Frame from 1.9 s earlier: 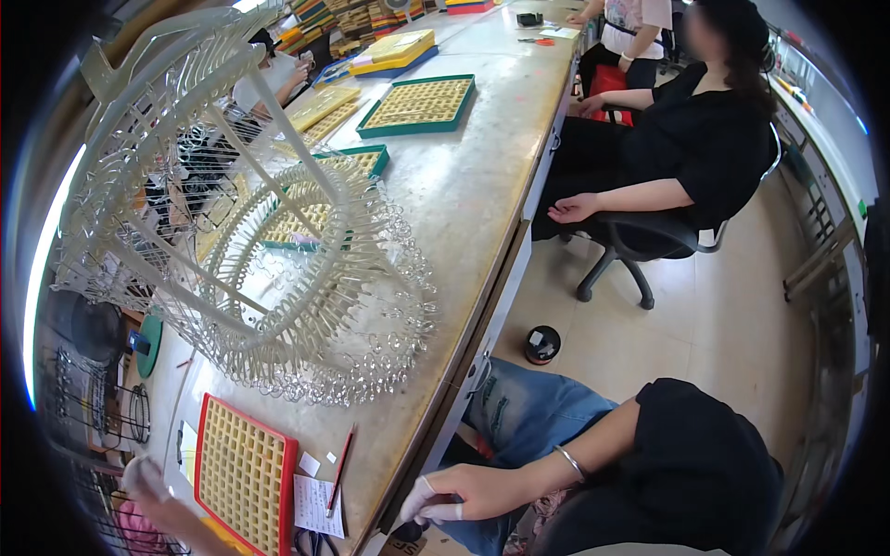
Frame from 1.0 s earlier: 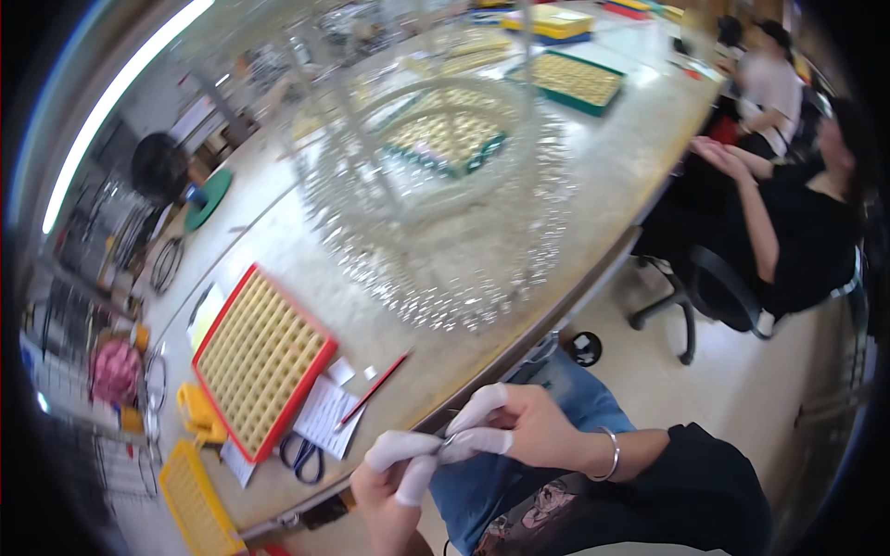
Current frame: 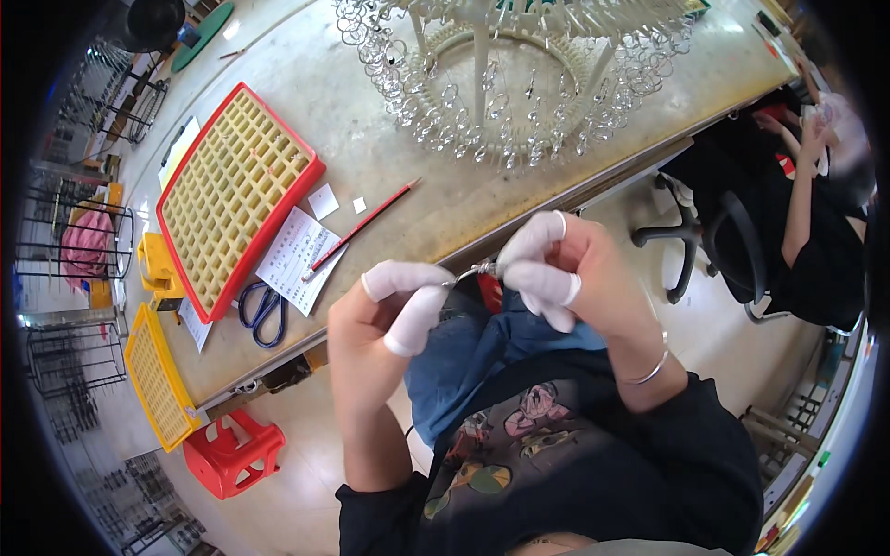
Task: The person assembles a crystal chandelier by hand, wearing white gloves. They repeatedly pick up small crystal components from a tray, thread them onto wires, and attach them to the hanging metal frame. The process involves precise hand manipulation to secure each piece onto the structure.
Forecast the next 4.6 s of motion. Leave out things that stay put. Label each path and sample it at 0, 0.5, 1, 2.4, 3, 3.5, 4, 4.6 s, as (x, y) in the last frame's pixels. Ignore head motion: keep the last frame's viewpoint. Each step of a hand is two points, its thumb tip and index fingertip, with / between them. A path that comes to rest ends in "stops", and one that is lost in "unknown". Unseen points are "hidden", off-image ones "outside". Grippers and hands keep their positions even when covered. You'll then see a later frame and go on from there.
thin silver chain: (476, 270) (477, 313) (431, 272) (474, 304) (506, 294) (483, 283) (523, 282) (534, 287)
left hand: (434, 298)/(437, 283) (305, 371)/(301, 362) (192, 347)/(192, 332) (473, 314)/(459, 237) (497, 305)/(496, 289) (480, 293)/(476, 277) (509, 285)/(508, 273) (515, 287)/(516, 278)
right hand: (516, 271)/(514, 270) (661, 253)/(656, 243) (675, 206)/(673, 200) (483, 300)/(489, 288) (502, 299)/(515, 278) (546, 245)/(509, 256) (565, 231)/(503, 224) (566, 277)/(503, 239)

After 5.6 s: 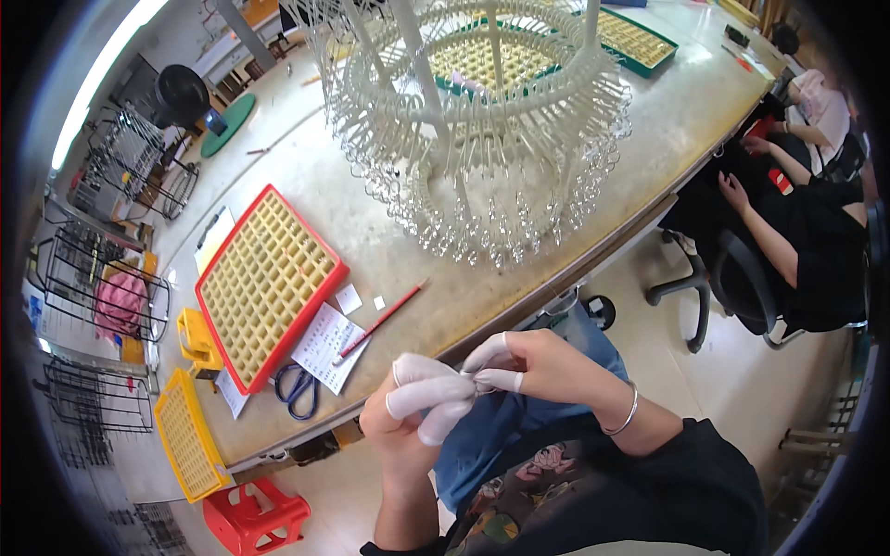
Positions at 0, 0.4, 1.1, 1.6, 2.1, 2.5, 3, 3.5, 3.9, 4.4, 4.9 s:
thin silver chain: (476, 385) (472, 397) (550, 145) outside (559, 35) (496, 36) (428, 78) (389, 113) (382, 112) stops
left hand: (473, 404)/(463, 386) (352, 431)/(355, 431) (358, 290)/(360, 262) (461, 207)/(455, 168) (457, 235)/(458, 214) (422, 218)/(416, 208) (419, 207)/(412, 198) (388, 190)/(384, 186) (377, 185)/(370, 179) stops
right hand: (488, 378)/(471, 358) (538, 334)/(537, 323) (707, 57)/(689, 49) unknown

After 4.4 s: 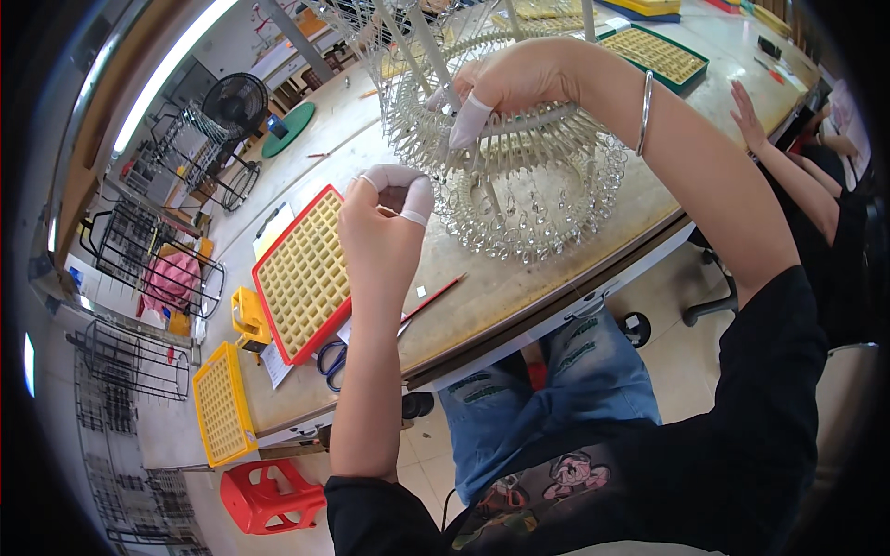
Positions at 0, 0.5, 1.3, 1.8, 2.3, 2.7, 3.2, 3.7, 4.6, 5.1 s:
white round hanging rack with hooks: (494, 108) (494, 108) (477, 97) (475, 68) (480, 80) (488, 79) (490, 70) (487, 69) (495, 61) (488, 63)
left hand: (420, 183)/(416, 180) (420, 179)/(415, 175) (415, 310)/(412, 302) stops
right hand: (450, 147)/(448, 139) (454, 147)/(462, 130) (520, 39)/(517, 19) outside outside outside outside outside outside outside

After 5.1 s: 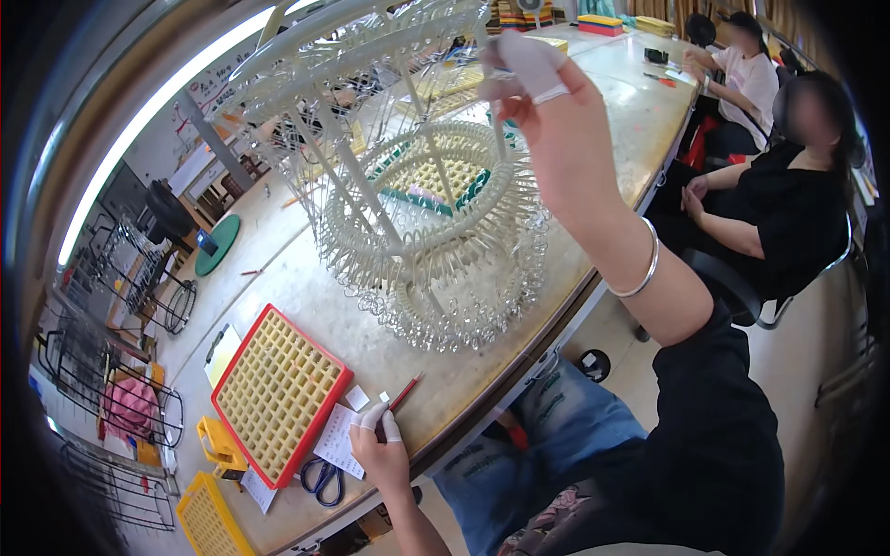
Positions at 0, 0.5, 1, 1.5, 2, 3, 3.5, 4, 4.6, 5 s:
white round hanging rack with hooks: (414, 181) (422, 178) (417, 180) (418, 183) (414, 182) (423, 181) (419, 184) (426, 184) (432, 201) (432, 201)
right hand: (510, 46)/(489, 53) (453, 74)/(474, 40) (417, 127)/(428, 110) (395, 94)/(400, 74) (392, 152)/(404, 124) (453, 70)/(470, 46) (400, 160)/(394, 128) (378, 160)/(369, 136) (446, 462)/(461, 445) (444, 457)/(464, 446)

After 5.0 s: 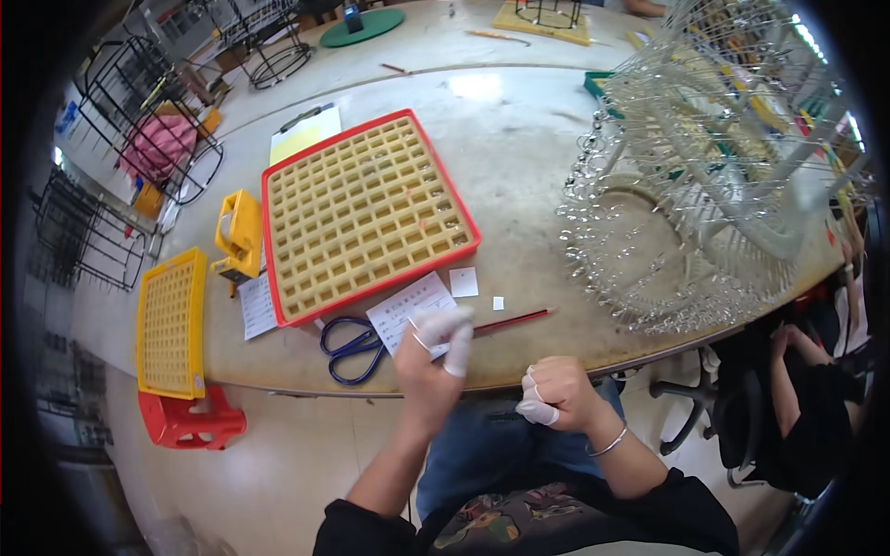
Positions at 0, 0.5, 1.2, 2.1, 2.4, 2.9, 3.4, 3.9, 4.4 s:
thin silver chain: hidden hidden hidden (574, 416) (568, 421) (599, 443) (579, 418) (592, 408) (607, 403)
left hand: (464, 318)/(464, 305) (358, 150)/(358, 144) (341, 99)/(339, 92) (543, 412)/(550, 394) (473, 408)/(503, 381) (474, 437)/(474, 448) (420, 429)/(429, 429) (389, 412)/(392, 403) (344, 387)/(343, 374)
right hand: (515, 406)/(538, 404) (506, 405)/(529, 404) (487, 383)/(494, 390) (595, 414)/(586, 402) (638, 415)/(621, 412) (688, 436)/(669, 445) (679, 412)/(663, 425) (742, 375)/(730, 368) (782, 377)/(781, 354)

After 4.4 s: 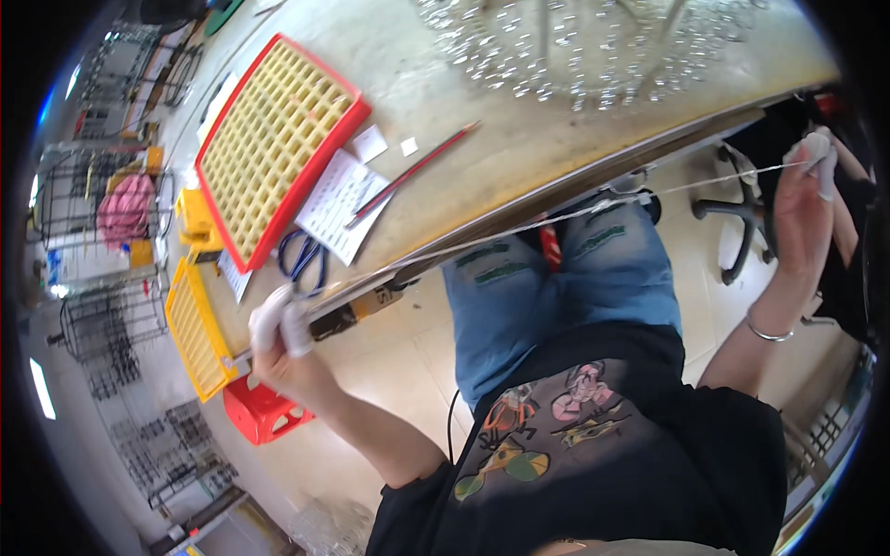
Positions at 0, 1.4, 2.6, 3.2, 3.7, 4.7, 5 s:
thin silver chain: (549, 221) (555, 264) (533, 264) (512, 288) (510, 293) (503, 300) (500, 294)
left hand: (289, 310)/(283, 298) (534, 271)/(535, 252) (496, 274)/(504, 243) (478, 288)/(479, 273) (478, 294)/(478, 277) (479, 313)/(489, 299) (474, 306)/(485, 297)
right hand: (831, 166)/(819, 129) (579, 261)/(543, 200) (564, 265)/(557, 263) (536, 282)/(539, 269) (535, 285)/(542, 277) (537, 295)/(529, 286) (534, 289)/(527, 281)

